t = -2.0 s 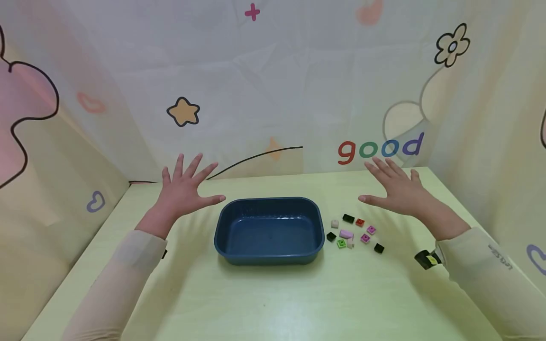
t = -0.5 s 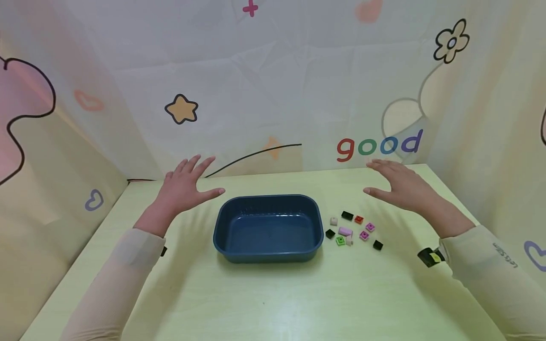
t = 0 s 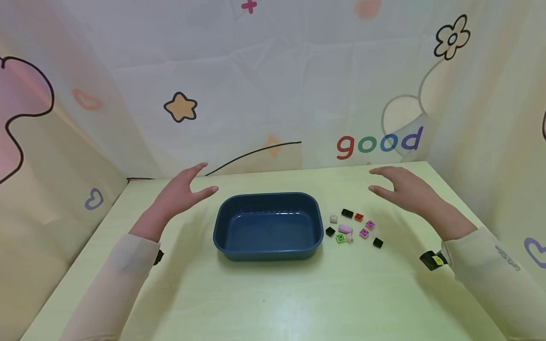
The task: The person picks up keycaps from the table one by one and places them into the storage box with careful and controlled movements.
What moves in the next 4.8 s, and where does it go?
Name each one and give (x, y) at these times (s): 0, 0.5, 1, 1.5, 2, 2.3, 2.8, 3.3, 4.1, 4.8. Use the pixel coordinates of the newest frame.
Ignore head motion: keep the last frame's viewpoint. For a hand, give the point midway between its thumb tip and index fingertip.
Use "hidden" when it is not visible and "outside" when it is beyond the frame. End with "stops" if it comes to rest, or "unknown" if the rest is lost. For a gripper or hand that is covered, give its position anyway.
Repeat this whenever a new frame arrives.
left hand: (218, 176) (219, 186) (221, 193) (221, 207) (225, 213) (225, 216) stops
right hand: (367, 181) (371, 190) (374, 198) (374, 208) (373, 216) stops

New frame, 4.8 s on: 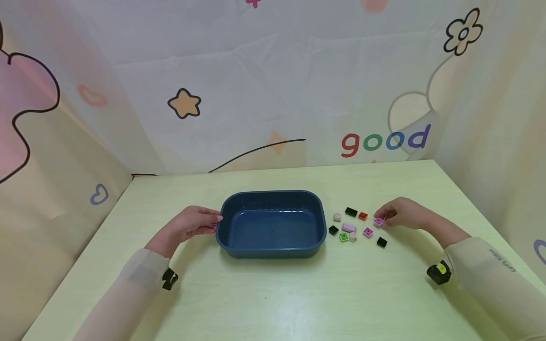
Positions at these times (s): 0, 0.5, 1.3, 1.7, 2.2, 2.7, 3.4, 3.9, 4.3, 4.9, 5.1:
pink square keycap: (379, 222) (381, 216) (382, 196) (383, 186) (377, 180) (363, 173) (330, 162) (310, 158) (300, 162) (279, 171) (272, 175)
right hand: (374, 218) (376, 213) (377, 196) (377, 186) (373, 181) (359, 175) (330, 164) (311, 160) (301, 164) (281, 173) (275, 176)

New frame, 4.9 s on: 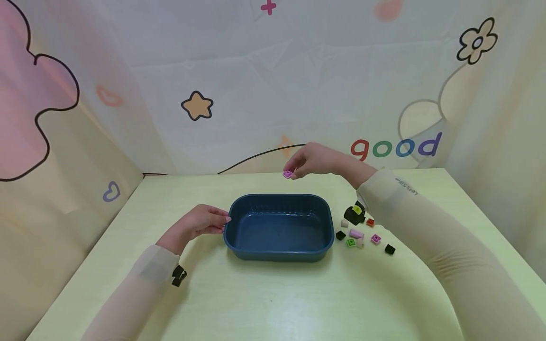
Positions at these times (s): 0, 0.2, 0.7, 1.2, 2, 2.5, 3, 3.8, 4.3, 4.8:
pink square keycap: (288, 174) (282, 178) (270, 191) (259, 202) (251, 216) (248, 224) (247, 229) stops
right hand: (290, 176) (284, 179) (273, 191) (264, 201) (254, 213) (251, 220) (251, 225) stops

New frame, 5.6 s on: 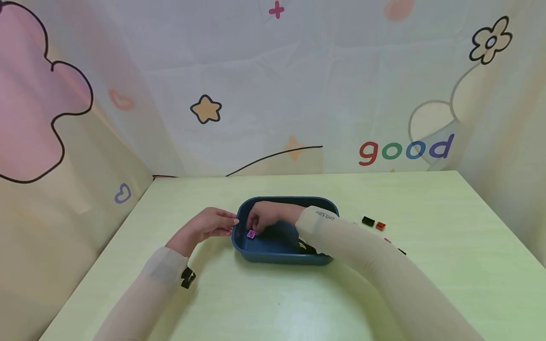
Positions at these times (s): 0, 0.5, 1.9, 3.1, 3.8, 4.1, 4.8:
right hand: (256, 227) (263, 213) (313, 185) (377, 205) (399, 228) (402, 242) (398, 249)

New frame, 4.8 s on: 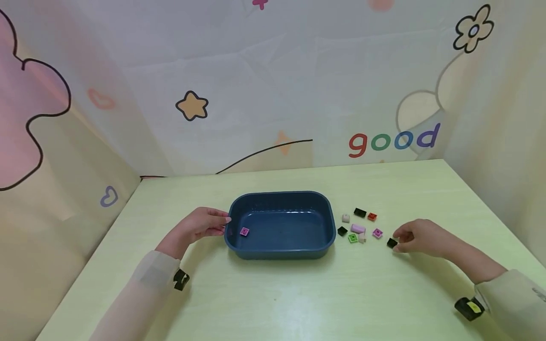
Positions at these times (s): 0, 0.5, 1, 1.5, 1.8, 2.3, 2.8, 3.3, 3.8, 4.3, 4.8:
black square keycap: (392, 243) (392, 242) (392, 242) (398, 229) (397, 214) (384, 197) (360, 186) (353, 178) (347, 171) (338, 163) (323, 159)
right hand: (389, 239) (386, 240) (387, 239) (392, 227) (391, 214) (378, 198) (357, 187) (350, 180) (345, 174) (336, 166) (323, 161)

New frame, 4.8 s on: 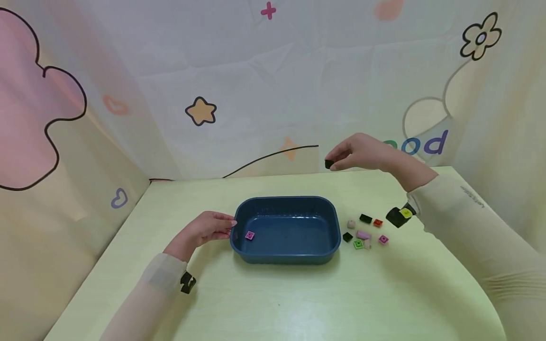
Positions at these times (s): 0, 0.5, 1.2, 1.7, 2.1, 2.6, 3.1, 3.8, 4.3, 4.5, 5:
black square keycap: (328, 164) (312, 162) (286, 173) (268, 187) (260, 202) (257, 213) (258, 221) (262, 227) stops
right hand: (329, 166) (313, 165) (289, 175) (271, 188) (264, 201) (261, 212) (262, 219) (265, 223) stops

